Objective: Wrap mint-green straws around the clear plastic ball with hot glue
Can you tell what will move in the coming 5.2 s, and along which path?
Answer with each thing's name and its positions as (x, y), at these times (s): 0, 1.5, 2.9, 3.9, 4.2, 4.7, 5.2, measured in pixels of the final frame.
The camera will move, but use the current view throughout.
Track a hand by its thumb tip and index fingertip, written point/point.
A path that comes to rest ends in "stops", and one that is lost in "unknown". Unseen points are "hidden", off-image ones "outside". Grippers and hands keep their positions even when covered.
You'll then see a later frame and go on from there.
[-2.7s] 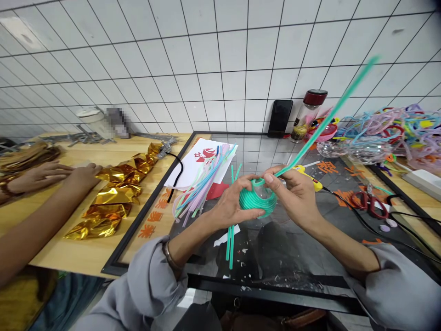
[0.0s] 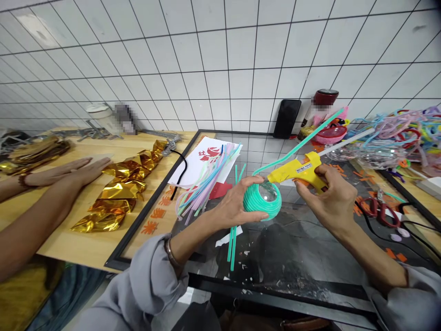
long mint-green straw: (300, 145) (301, 144) (302, 147) (303, 147) (302, 147) (326, 164) (336, 198)

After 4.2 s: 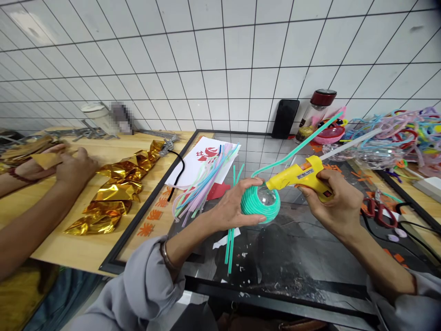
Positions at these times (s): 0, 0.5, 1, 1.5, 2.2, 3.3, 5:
long mint-green straw: (300, 147) (324, 165) (334, 199) (332, 200) (323, 168) (322, 163) (298, 160)
left hand: (264, 224)/(263, 184) (264, 223)/(260, 188) (263, 223)/(258, 185) (262, 219)/(249, 200) (263, 221)/(265, 183) (264, 223)/(264, 179) (263, 223)/(262, 182)

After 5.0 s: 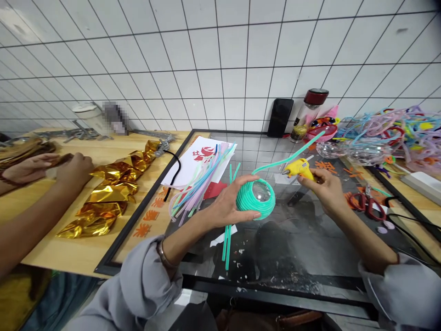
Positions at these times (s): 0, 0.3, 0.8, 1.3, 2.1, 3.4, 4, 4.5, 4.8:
long mint-green straw: (291, 157) (295, 159) (296, 164) (313, 165) stops
yellow hot glue gun: (300, 168) (297, 178) (309, 179) stops
left hand: (259, 220)/(258, 180) (257, 219)/(257, 181) (259, 220)/(257, 184) (259, 221)/(254, 184) (259, 222)/(255, 184) (260, 221)/(256, 188) (259, 221)/(255, 193) stops
right hand: (298, 177)/(300, 176) (299, 183)/(302, 183) (282, 174)/(273, 157) (280, 181)/(276, 185) (269, 191)/(273, 194) (267, 193)/(271, 200) stops

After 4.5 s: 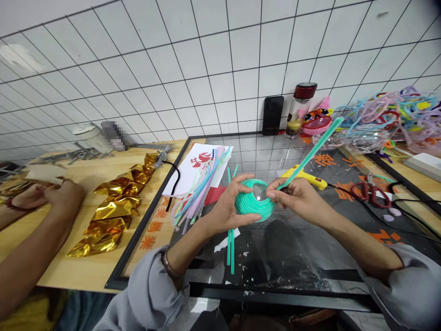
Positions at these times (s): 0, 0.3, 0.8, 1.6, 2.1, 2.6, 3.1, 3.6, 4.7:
long mint-green straw: (308, 157) (307, 158) (306, 160) (307, 159) (307, 158) (300, 155) (282, 152) (323, 185) (306, 172)
left hand: (260, 221)/(253, 194) (259, 221)/(254, 194) (260, 220)/(253, 183) (260, 221)/(254, 191) (254, 206)/(255, 191) (254, 206)/(250, 191) (252, 201)/(248, 191) stops
right hand: (263, 192)/(269, 200) (263, 192)/(268, 198) (263, 192)/(269, 198) (263, 191)/(268, 198) (261, 193)/(268, 198) (259, 192)/(265, 197) (255, 194)/(263, 192) (256, 208)/(253, 179) (266, 197)/(276, 197)

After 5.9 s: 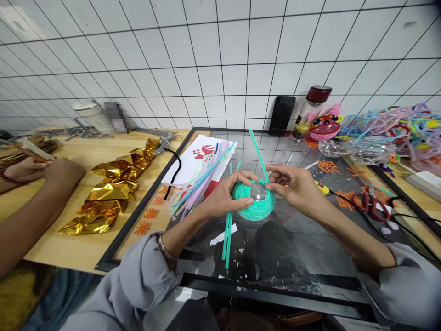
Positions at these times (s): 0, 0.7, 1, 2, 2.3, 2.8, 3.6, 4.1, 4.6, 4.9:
long mint-green straw: (259, 156) (244, 167) (247, 164) (241, 173) (241, 172) (234, 178) (235, 176) (234, 178) (233, 178) (234, 173)
left hand: (254, 203)/(251, 189) (254, 203)/(251, 188) (254, 204)/(251, 189) (254, 202)/(249, 179) (254, 202)/(248, 179) (253, 201)/(247, 180) (255, 202)/(245, 178) (254, 200)/(251, 177) (253, 199)/(256, 179) (252, 196)/(253, 170)
right hand: (265, 186)/(258, 175) (266, 183)/(253, 181) (266, 183)/(255, 179) (266, 184)/(255, 183) stops

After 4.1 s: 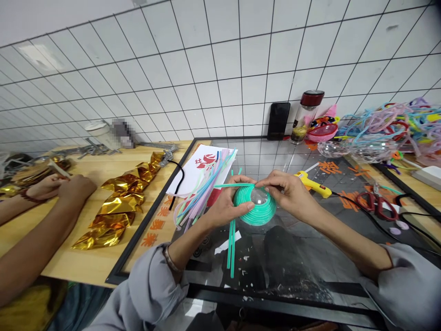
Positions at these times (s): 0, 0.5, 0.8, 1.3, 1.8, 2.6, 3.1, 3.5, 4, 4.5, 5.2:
long mint-green straw: (234, 185) (234, 185) (235, 180) (238, 176) (242, 171) (244, 168) (245, 169) (245, 167) (248, 170) (256, 166) (279, 164)
left hand: (255, 206)/(251, 183) (254, 205)/(256, 185) (253, 202)/(252, 176) (254, 203)/(249, 179) (254, 204)/(245, 193) (253, 205)/(252, 194) (255, 206)/(254, 194) (257, 219)/(256, 194) (257, 220)/(257, 195) (261, 226)/(257, 185) (262, 221)/(242, 196)
right hand: (267, 187)/(253, 188) (266, 189)/(255, 189) (267, 188)/(254, 189) (268, 187)/(250, 190) (268, 187)/(248, 189) (268, 187)/(250, 187) (269, 187)/(251, 188) (269, 187)/(251, 186) (271, 189)/(259, 181) (270, 186)/(265, 172) (283, 178)/(284, 160)

